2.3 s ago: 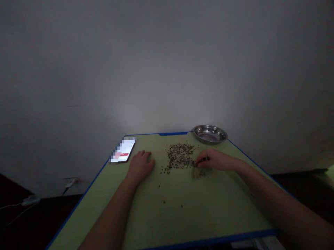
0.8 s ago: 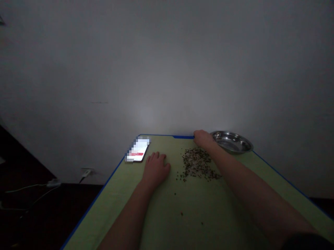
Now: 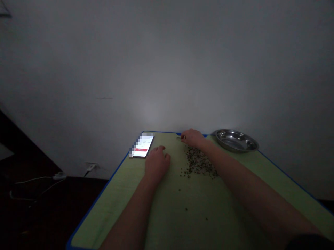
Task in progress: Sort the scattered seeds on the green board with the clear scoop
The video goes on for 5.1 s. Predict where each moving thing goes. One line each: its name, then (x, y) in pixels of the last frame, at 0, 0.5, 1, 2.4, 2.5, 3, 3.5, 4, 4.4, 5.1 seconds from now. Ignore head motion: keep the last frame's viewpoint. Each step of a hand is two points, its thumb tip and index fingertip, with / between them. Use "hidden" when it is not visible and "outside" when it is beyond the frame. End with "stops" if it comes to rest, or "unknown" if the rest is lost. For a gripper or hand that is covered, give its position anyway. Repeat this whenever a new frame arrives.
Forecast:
clear semicircular plastic scoop: (181, 138) (173, 146) (174, 145) (172, 179) (172, 182) (178, 180) (190, 204) (214, 205) (231, 189) (227, 193)
left hand: (166, 154)/(164, 148) (164, 151)/(163, 146) (164, 150)/(163, 146) (163, 143)/(164, 146) (163, 143)/(164, 146) (163, 144)/(164, 147) (164, 144)/(165, 148) (165, 145)/(166, 150) (166, 145)/(167, 151) (167, 146)/(168, 152)
right hand: (182, 140)/(182, 139) (177, 146)/(175, 145) (178, 144)/(177, 144) (179, 178)/(179, 181) (181, 182)/(180, 185) (181, 179)/(174, 182) (203, 201)/(195, 210) (226, 197)/(213, 198) (238, 183)/(228, 180) (236, 188)/(225, 185)

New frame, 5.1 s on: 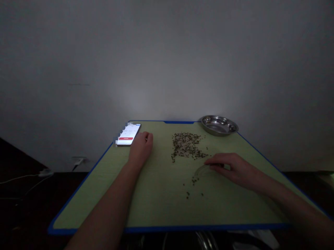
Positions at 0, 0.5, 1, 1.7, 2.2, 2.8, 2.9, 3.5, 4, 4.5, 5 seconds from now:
clear semicircular plastic scoop: (205, 172) (202, 172) (203, 174) (203, 174) (201, 176) (196, 174) (195, 172) (186, 161) (186, 187) (193, 213) (198, 227)
right hand: (212, 166)/(204, 165) (210, 166)/(202, 165) (210, 167)/(203, 167) (210, 169)/(203, 168) (208, 170)/(200, 169) (203, 170)/(194, 167) (202, 167)/(193, 165) (193, 157)/(186, 157) (200, 193)/(190, 193) (214, 225)/(197, 222) (219, 234)/(205, 235)

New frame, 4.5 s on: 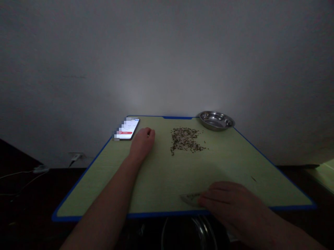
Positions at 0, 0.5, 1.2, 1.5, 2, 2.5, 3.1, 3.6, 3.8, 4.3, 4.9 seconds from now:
clear semicircular plastic scoop: (192, 199) (196, 212) (198, 200) (198, 198) (199, 198) (200, 201) (209, 157) (186, 152) (184, 144) (185, 136) (191, 135)
right hand: (211, 209)/(195, 207) (216, 217)/(203, 218) (205, 194)/(197, 193) (201, 192)/(196, 193) (202, 193)/(196, 195) (205, 197)/(198, 199) (214, 156)/(211, 156) (191, 149)/(187, 150) (187, 142)/(184, 143) (187, 133)/(184, 133) (193, 131)/(189, 129)

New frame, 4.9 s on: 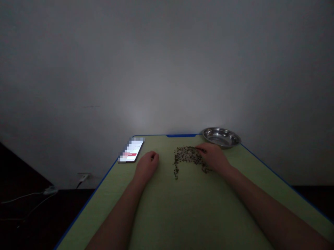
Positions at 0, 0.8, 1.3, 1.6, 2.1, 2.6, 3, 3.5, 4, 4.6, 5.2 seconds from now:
clear semicircular plastic scoop: (196, 154) (199, 154) (192, 158) (191, 154) (204, 154) (198, 154) (209, 150) (209, 150) (199, 155) (215, 154) (210, 163)
right hand: (198, 150)/(194, 148) (202, 150)/(199, 149) (196, 154)/(191, 152) (195, 153)/(193, 151) (202, 149)/(200, 148) (200, 150)/(197, 149) (211, 146)/(209, 146) (211, 145)/(212, 146) (201, 151)/(200, 151) (215, 149)/(215, 150) (212, 162)/(211, 162)

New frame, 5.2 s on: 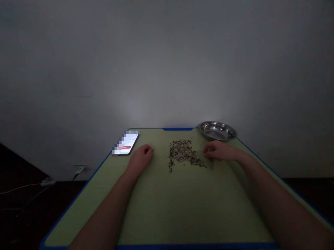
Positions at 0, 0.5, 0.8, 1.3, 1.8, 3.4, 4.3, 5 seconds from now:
clear semicircular plastic scoop: (204, 156) (196, 151) (173, 159) (181, 150) (191, 133) (188, 143) (165, 147) (164, 156)
pile of mixed seeds: (184, 153) (183, 154) (181, 152) (184, 156) (186, 155) (186, 156) (185, 158) (188, 163)
right hand: (206, 155)/(206, 156) (198, 150)/(197, 151) (180, 160)/(175, 157) (182, 149)/(178, 145) (192, 129)/(191, 129) (191, 142)/(190, 142) (171, 145)/(164, 147) (169, 153)/(160, 157)

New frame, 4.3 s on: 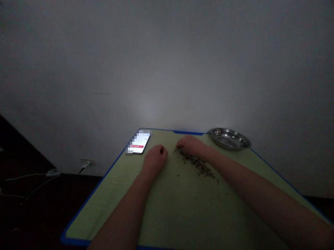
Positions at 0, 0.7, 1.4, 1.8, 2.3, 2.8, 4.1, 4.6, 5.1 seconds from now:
clear semicircular plastic scoop: (177, 149) (179, 158) (187, 155) (183, 144) (185, 151) (191, 152) (188, 148) (189, 149) (192, 141)
pile of mixed seeds: (196, 162) (200, 167) (198, 165) (197, 160) stops
right hand: (184, 148)/(176, 149) (183, 156)/(174, 159) (196, 156)/(186, 158) (184, 139)/(179, 140) (190, 149)/(182, 151) (195, 148)/(188, 148) (192, 146)/(188, 148) (193, 147)/(189, 149) (195, 140)/(191, 141)

